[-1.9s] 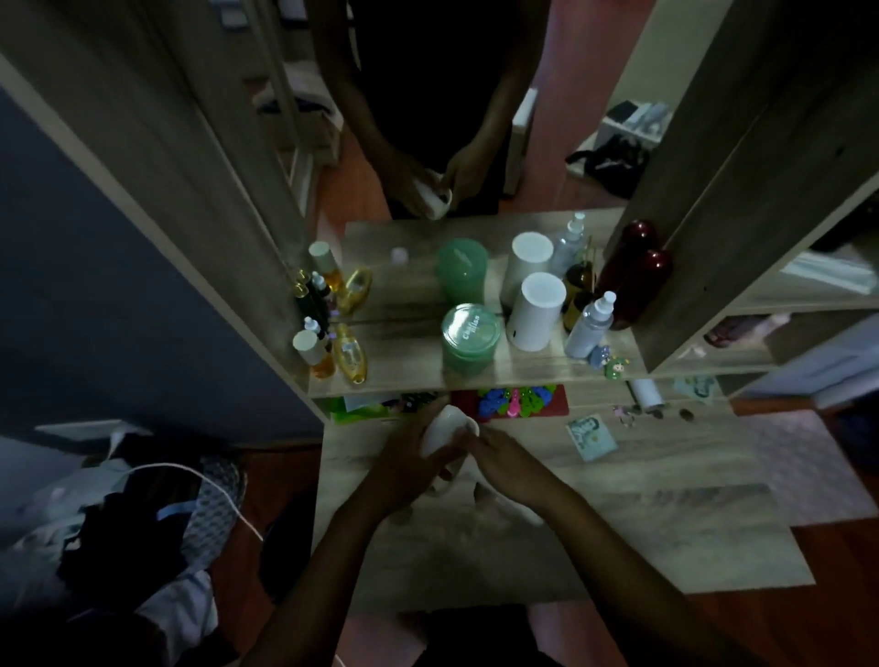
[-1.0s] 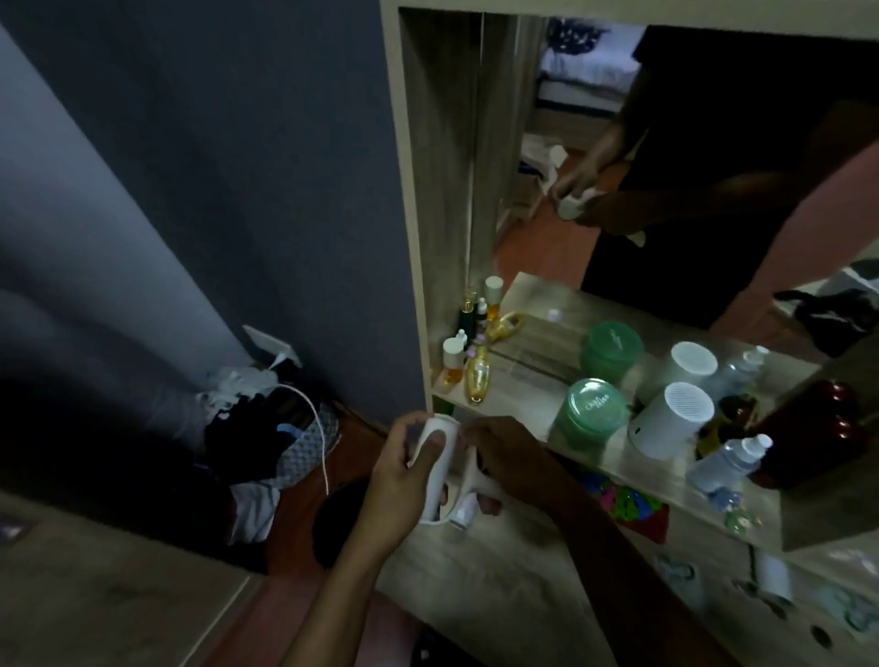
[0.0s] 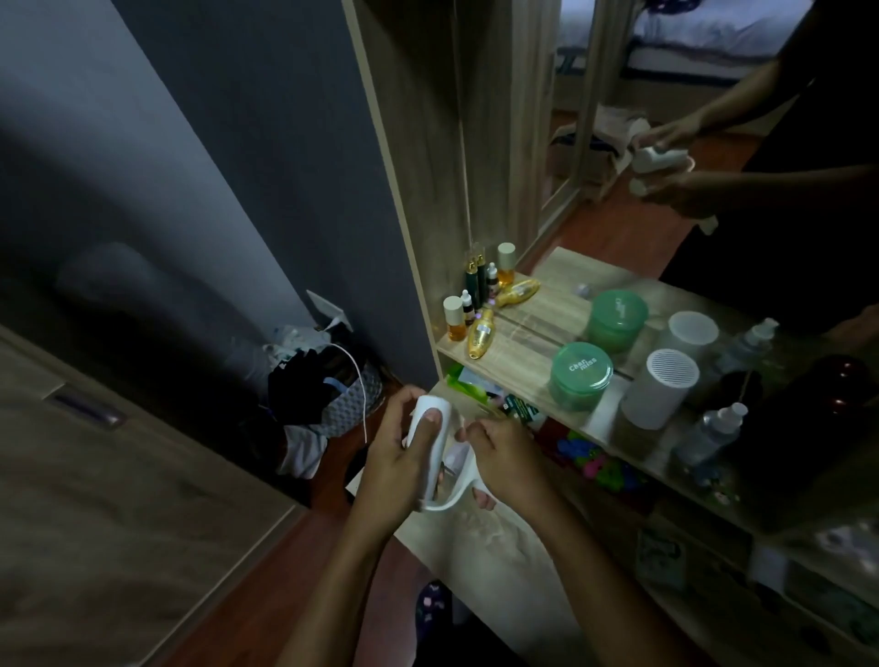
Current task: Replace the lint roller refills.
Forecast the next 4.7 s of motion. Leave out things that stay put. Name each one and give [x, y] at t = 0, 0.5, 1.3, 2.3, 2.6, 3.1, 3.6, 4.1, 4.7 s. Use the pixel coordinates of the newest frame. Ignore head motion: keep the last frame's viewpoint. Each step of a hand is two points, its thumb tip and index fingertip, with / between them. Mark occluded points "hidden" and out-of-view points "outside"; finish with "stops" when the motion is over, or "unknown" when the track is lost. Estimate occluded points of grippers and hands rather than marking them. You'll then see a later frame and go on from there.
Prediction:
white lint roller handle: [468, 472] [478, 461] [518, 527] [508, 535] stops
plain white lint roll: [429, 447] [428, 434] [451, 469] [465, 461] [460, 452] [444, 444] [431, 416] [442, 425] [447, 424]
round white end cap: hidden hidden hidden [467, 429] [481, 430] [496, 434] stops
left hand: [433, 409]/[433, 399] [427, 396]/[425, 390] [451, 440]/[446, 427] [468, 437]/[476, 419] [462, 425]/[466, 416] [430, 424]/[437, 434] [423, 399]/[414, 400] [432, 410]/[426, 410] [437, 403]/[432, 408]
right hand: [476, 424]/[457, 436] [480, 417]/[462, 426] [520, 485]/[519, 499] [475, 429]/[467, 429] [483, 434]/[480, 434] [495, 439]/[495, 436] [452, 451]/[443, 450] [468, 450]/[460, 445] [468, 461]/[470, 444]

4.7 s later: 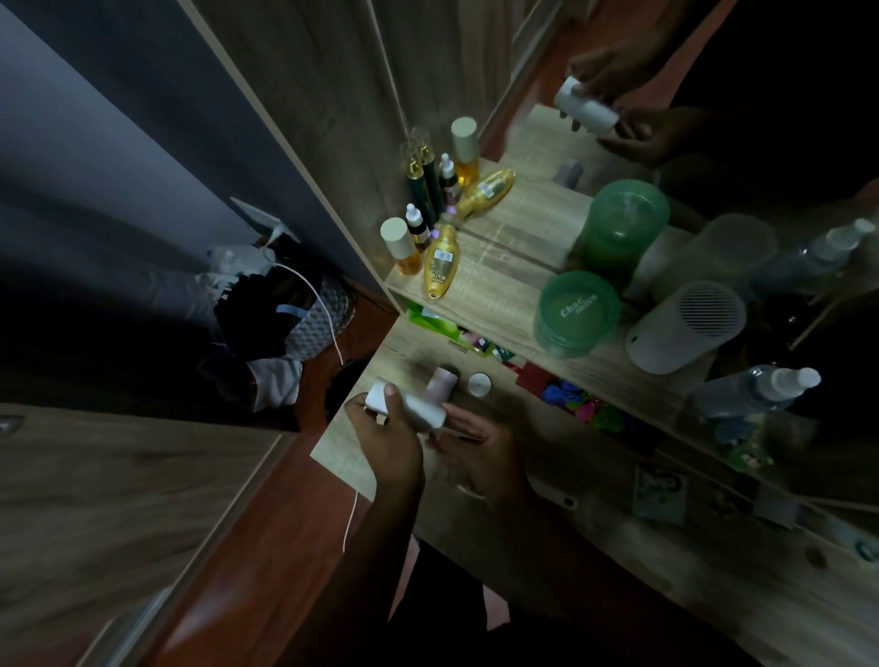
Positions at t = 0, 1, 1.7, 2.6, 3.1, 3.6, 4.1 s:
plain white lint roll: [407, 407] [488, 403] [454, 403] stops
lint roller refill roll: [439, 386] [439, 386] [423, 378] [414, 438] [397, 488] [372, 511] [357, 507]
pink printed refill wrapper: [439, 386] [439, 386] [423, 378] [414, 438] [397, 488] [372, 511] [357, 507]
round white end cap: hidden [519, 419] [519, 414] [433, 396] [404, 446] [379, 471] [351, 460]
left hand: [389, 381]/[383, 390] [493, 406]/[490, 388] [438, 393]/[414, 366] [427, 444]/[400, 396] [408, 493]/[383, 436] [387, 514]/[366, 460] [374, 492]/[348, 454]
right hand: [440, 439]/[440, 415] [517, 430]/[527, 414] [514, 426]/[524, 410] [442, 409]/[437, 389] [419, 457]/[410, 439] [394, 482]/[378, 466] [442, 420]/[429, 407]

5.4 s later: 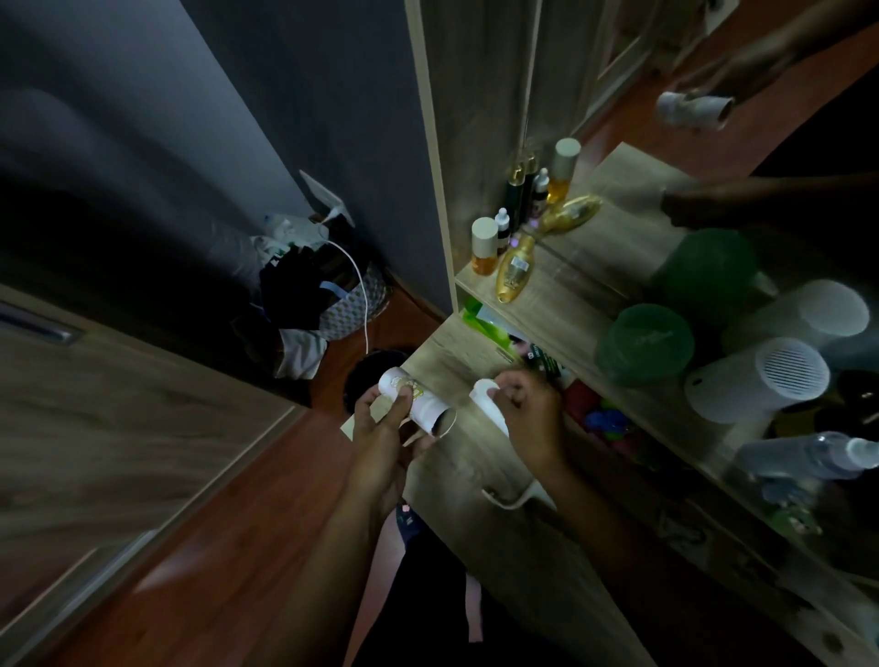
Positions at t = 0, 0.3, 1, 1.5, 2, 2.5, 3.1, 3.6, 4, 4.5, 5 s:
white lint roller handle: [533, 491] [533, 491] [533, 491] [533, 491] [533, 491] [535, 495] [507, 481] [504, 478] [509, 472] [511, 473] [519, 468]
lint roller refill roll: [416, 402] [416, 408] [411, 453] [409, 459] [427, 461] [427, 462] [433, 473] [442, 488] [451, 483] [465, 485] [471, 469]
pink printed refill wrapper: [416, 402] [416, 408] [411, 453] [409, 459] [427, 461] [427, 462] [433, 473] [442, 488] [451, 483] [465, 485] [471, 469]
round white end cap: hidden [468, 435] [447, 489] [443, 498] [447, 505] [449, 509] [450, 514] hidden hidden hidden hidden
round white end cap: [391, 381] [391, 385] [383, 422] [381, 426] hidden hidden hidden hidden hidden hidden hidden
left hand: [408, 387]/[395, 383] [411, 394]/[393, 388] [408, 439]/[388, 420] [409, 455]/[384, 423] [430, 458]/[399, 416] [432, 459]/[402, 418] [429, 466]/[420, 435] [444, 493]/[427, 438] [446, 483]/[434, 435] [465, 482]/[459, 435] [471, 472]/[463, 407]
right hand: [492, 393]/[495, 384] [474, 440]/[481, 425] [456, 482]/[462, 476] [455, 496]/[470, 496] [519, 478]/[530, 469] [520, 498]/[540, 515] [490, 435]/[498, 451] [491, 435]/[512, 454] [509, 438]/[497, 405] [501, 421]/[519, 440] [522, 413]/[503, 428]

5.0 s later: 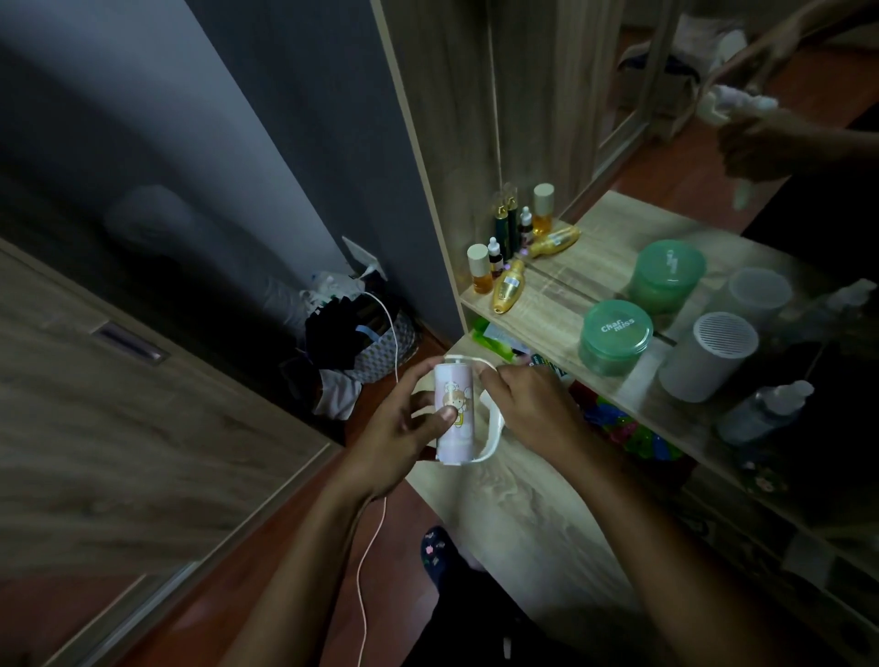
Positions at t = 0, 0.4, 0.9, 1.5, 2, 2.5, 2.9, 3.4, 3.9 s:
white lint roller handle: [496, 417] [510, 406] [498, 401] [487, 422] [475, 426] [478, 421] [502, 414] [512, 413] [520, 469]
lint roller refill roll: [455, 413] [460, 403] [450, 381] [455, 389] [459, 390] [459, 398] [470, 407] [476, 409] [487, 458]
pink printed refill wrapper: [455, 413] [460, 403] [450, 381] [455, 389] [459, 390] [456, 398] [465, 407] [468, 406] [457, 420]
left hand: [452, 410]/[447, 363] [461, 398]/[453, 342] [477, 396]/[446, 354] [454, 404]/[437, 374] [444, 398]/[443, 386] [434, 400]/[440, 410] [450, 405]/[450, 415] [443, 398]/[446, 411] [431, 404]/[433, 415]
right hand: [489, 361]/[486, 392] [492, 345]/[517, 389] [484, 344]/[487, 377] [493, 358]/[491, 383] [493, 362]/[491, 391] [491, 371]/[489, 400] [502, 379]/[497, 401] [507, 396]/[507, 404] [515, 435]/[516, 449]

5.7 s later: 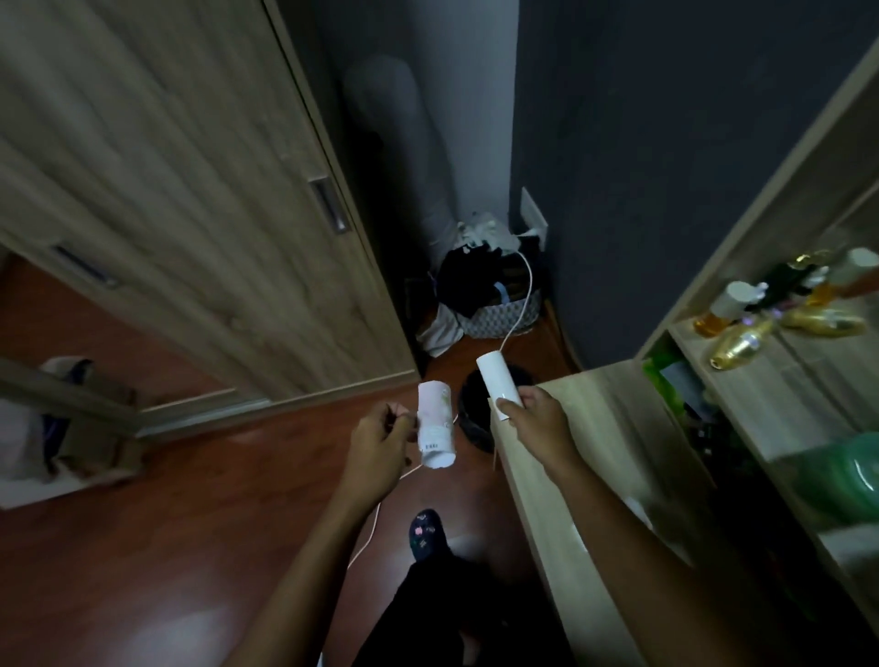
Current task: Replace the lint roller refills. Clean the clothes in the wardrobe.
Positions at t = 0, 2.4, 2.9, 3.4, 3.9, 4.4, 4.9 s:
white lint roller handle: hidden hidden hidden hidden [625, 554] [627, 582] [601, 387]
plain white lint roll: [499, 384] [492, 402] hidden hidden hidden hidden hidden
lint roller refill roll: hidden hidden hidden hidden [612, 521] [617, 542] [596, 340]
right hand: [500, 402]/[507, 394] [489, 399]/[495, 411] [490, 394]/[496, 403] [515, 322]/[520, 326] [638, 541]/[653, 515] [615, 610]/[617, 590] [576, 403]/[582, 407]

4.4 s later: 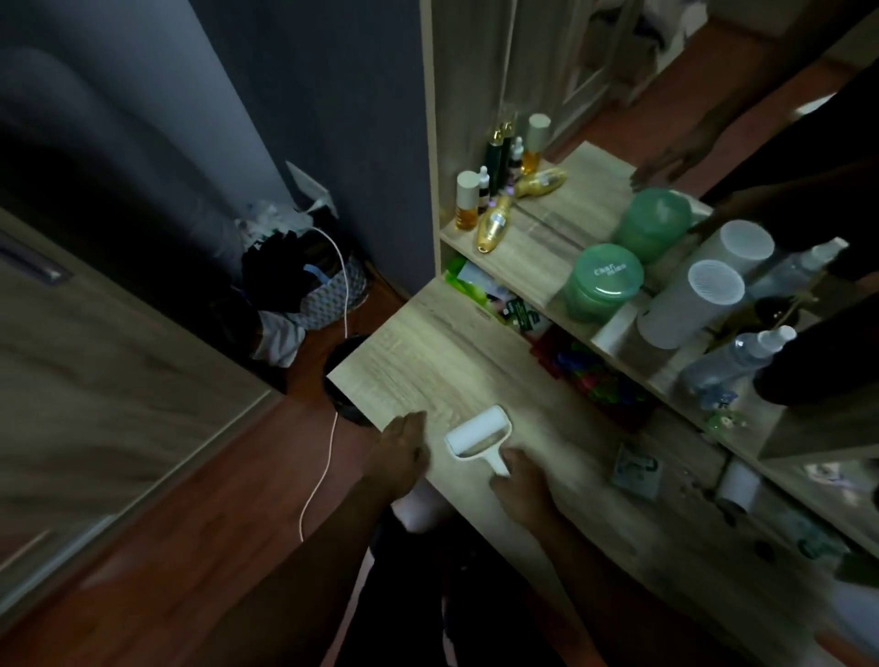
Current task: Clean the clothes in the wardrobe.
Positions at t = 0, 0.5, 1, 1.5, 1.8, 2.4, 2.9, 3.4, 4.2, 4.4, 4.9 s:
white lint roller handle: [494, 457] [366, 307] [5, 192] outside outside outside outside outside outside outside outside
lint roller refill roll: [477, 430] [347, 267] outside outside outside outside outside outside outside outside outside
wooden sliding wardrobe door: [96, 385] [96, 385] [96, 385] outside outside outside outside outside hidden hidden hidden
left hand: [423, 448]/[418, 423] [281, 314]/[260, 289] outside outside outside outside outside outside outside outside outside
right hand: [496, 483]/[493, 467] [359, 333]/[367, 334] [17, 211]/[46, 231] outside outside outside outside outside outside outside outside

